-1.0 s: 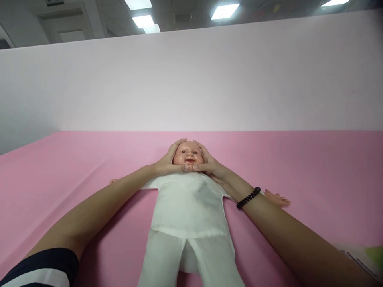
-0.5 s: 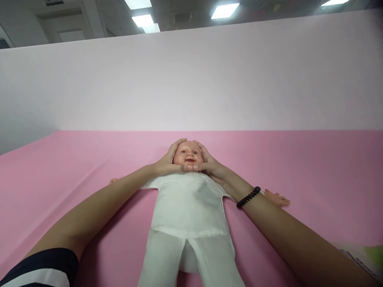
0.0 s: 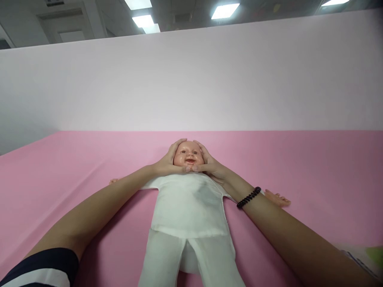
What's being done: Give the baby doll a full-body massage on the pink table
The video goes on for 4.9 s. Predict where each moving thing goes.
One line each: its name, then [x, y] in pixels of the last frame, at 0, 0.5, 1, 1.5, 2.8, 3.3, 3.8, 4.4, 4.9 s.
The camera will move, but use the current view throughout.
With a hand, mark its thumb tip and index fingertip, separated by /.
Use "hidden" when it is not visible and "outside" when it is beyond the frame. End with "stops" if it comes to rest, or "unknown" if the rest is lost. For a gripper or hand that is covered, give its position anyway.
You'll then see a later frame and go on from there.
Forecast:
baby doll in white bodysuit: [189, 214] [189, 214] [189, 214] [188, 211] [187, 217] [187, 215] [187, 213] [187, 242] [187, 242]
small clear bottle with green cap: [366, 263] [366, 263] [366, 263] [366, 263] [366, 263] [366, 263] [366, 263] [298, 230] [249, 257]
left hand: [189, 170]/[186, 139] [189, 171]/[187, 139] [189, 170]/[187, 139] [189, 165]/[184, 139] [126, 192]/[120, 184] [136, 171]/[130, 162] [131, 175]/[122, 172] [127, 186]/[124, 160] [170, 210]/[196, 196]
right hand: [192, 168]/[194, 141] [192, 168]/[194, 141] [192, 168]/[194, 141] [185, 163]/[198, 139] [259, 216]/[259, 200] [255, 198]/[278, 187] [262, 202]/[281, 195] [283, 216]/[288, 199] [241, 208]/[232, 182]

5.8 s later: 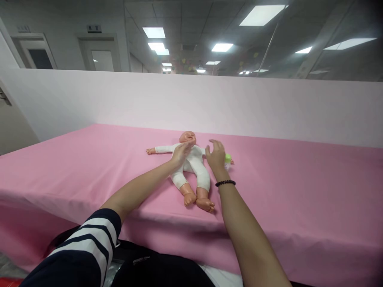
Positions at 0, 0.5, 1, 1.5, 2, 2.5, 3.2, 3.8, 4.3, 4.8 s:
left hand: [187, 142]/[192, 143] [190, 158]/[191, 150] [186, 156]/[185, 157] [185, 155]/[183, 150] [185, 156]/[190, 152] [183, 154]/[181, 155] [186, 157]/[190, 151] [183, 155]/[187, 155] [184, 155]/[184, 149] [184, 156]/[187, 156]

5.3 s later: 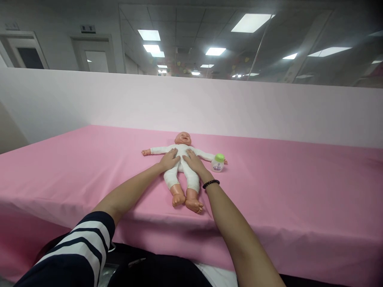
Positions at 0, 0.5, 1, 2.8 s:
left hand: [179, 157]/[179, 152] [179, 158]/[185, 154] [177, 155]/[177, 157] [157, 145]/[154, 145]
right hand: [184, 156]/[186, 150] [185, 156]/[181, 152] [186, 155]/[187, 152] [214, 150]/[223, 143]

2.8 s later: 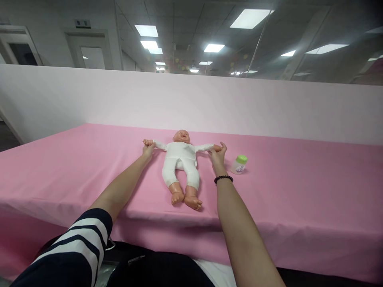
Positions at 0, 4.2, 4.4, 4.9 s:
left hand: [155, 144]/[152, 143] [158, 144]/[153, 140] [168, 151]/[168, 145] unknown
right hand: [212, 147]/[222, 141] [208, 149]/[211, 145] [194, 152]/[192, 145] [195, 146]/[197, 143]

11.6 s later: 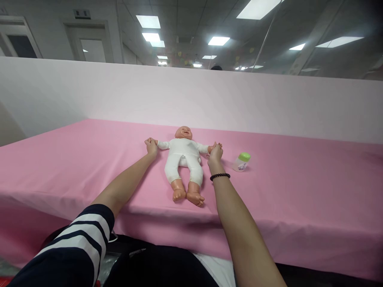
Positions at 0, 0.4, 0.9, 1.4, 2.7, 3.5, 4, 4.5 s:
left hand: [153, 140]/[151, 141] [153, 140]/[151, 141] [153, 140]/[151, 140] [153, 140]/[151, 140] [154, 141]/[152, 140] [154, 141]/[152, 140] [171, 143]/[170, 138] [179, 149]/[182, 146]
right hand: [215, 145]/[214, 145] [215, 145]/[214, 145] [214, 145]/[213, 144] [214, 144]/[213, 144] [212, 144]/[212, 143] [213, 144]/[212, 144] [203, 140]/[205, 140] [189, 149]/[187, 146]

